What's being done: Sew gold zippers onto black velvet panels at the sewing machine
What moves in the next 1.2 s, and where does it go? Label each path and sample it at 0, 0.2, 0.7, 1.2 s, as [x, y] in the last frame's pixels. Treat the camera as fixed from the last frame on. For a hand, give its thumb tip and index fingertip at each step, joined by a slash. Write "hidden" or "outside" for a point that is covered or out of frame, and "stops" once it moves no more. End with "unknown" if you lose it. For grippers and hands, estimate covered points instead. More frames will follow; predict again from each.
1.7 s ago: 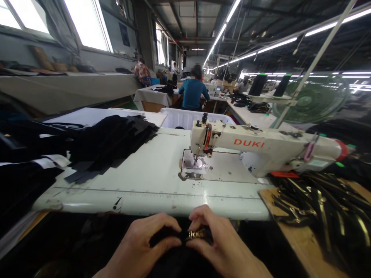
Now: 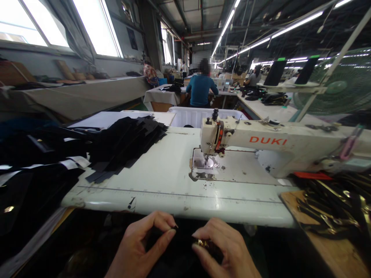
left hand: [172, 229]/[169, 239] [173, 231]/[167, 235] [184, 254]/[189, 225] [186, 236]/[191, 241]

